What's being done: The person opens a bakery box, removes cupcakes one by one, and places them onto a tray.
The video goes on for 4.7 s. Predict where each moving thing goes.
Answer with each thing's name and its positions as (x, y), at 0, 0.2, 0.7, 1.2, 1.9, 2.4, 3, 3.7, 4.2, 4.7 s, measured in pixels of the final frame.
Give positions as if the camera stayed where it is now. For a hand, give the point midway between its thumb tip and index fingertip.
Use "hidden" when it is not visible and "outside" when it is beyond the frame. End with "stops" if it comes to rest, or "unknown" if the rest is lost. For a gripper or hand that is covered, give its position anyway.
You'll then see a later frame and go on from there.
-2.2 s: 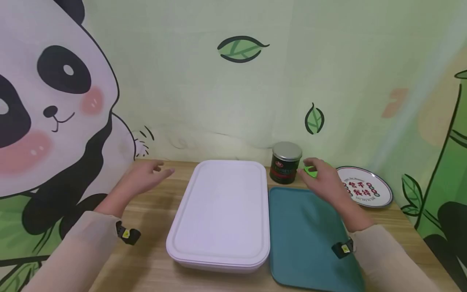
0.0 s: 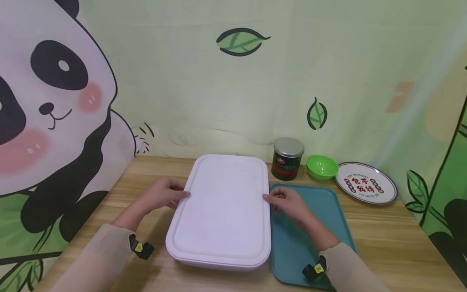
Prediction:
white rectangular box lid: (223, 207) (223, 206) (220, 202) (216, 197) (200, 195) (183, 191) (173, 187) (149, 188) (136, 191) (132, 195)
left hand: (190, 190) (190, 189) (186, 184) (180, 180) (165, 179) (151, 176) (140, 173) (117, 176) (105, 176) (103, 181)
right hand: (261, 193) (261, 193) (260, 189) (256, 186) (242, 182) (225, 180) (216, 177) (192, 179) (179, 184) (175, 191)

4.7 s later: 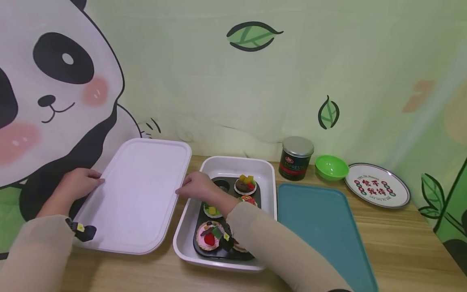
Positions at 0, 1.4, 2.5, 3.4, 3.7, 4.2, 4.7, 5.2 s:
white rectangular box lid: (137, 192) (147, 205) stops
left hand: (109, 177) (117, 192) (124, 185) (131, 176) (135, 177) (148, 177) (184, 187) (199, 188)
right hand: (181, 189) (187, 185) (176, 187) (189, 178) (205, 169) (235, 158) (249, 163) (249, 177)

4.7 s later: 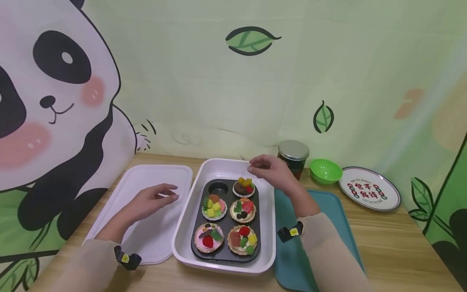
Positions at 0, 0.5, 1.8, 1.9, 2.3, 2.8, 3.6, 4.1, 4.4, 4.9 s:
chocolate cupcake with yellow and red fruit: (244, 187) (244, 187) (245, 187) (245, 187) (245, 187) (246, 188) (246, 185) (246, 178) (250, 173) (261, 173)
left hand: (179, 189) (195, 190) (193, 193) stops
right hand: (246, 165) (245, 179) (241, 186) (241, 186) (241, 186) (242, 187) (240, 185) (239, 180) (243, 174) (255, 174)

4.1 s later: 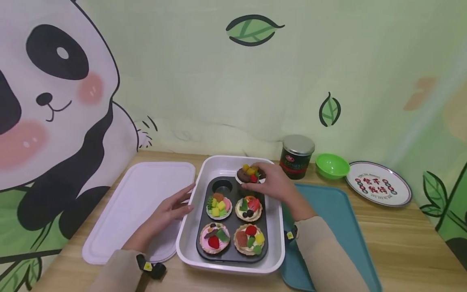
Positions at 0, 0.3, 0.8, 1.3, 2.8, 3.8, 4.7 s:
chocolate cupcake with yellow and red fruit: (250, 175) (253, 170) (265, 169) (292, 176) (296, 185) stops
right hand: (243, 176) (247, 171) (259, 171) (284, 175) (288, 182) (290, 179) (290, 174)

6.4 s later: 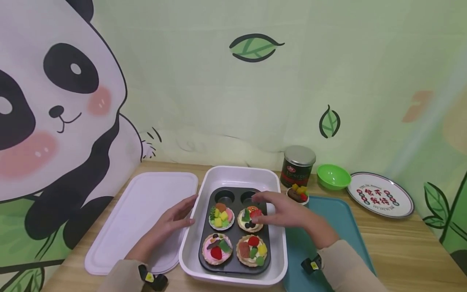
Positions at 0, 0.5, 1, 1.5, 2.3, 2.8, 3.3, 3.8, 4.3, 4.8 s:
right hand: (248, 204) (248, 207) (248, 210) (247, 213) (248, 213) (248, 214) (249, 214) (249, 212) stops

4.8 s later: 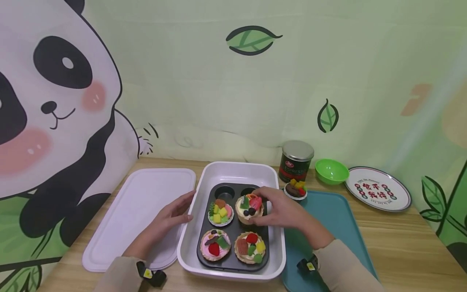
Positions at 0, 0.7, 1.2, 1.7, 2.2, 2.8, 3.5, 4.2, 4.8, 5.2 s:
cream cupcake with strawberry and dark berries: (250, 208) (267, 195) (293, 188) (328, 187) (331, 194) stops
right hand: (247, 204) (262, 194) (286, 187) (319, 184) (321, 190) (317, 191) (319, 190) (319, 189) stops

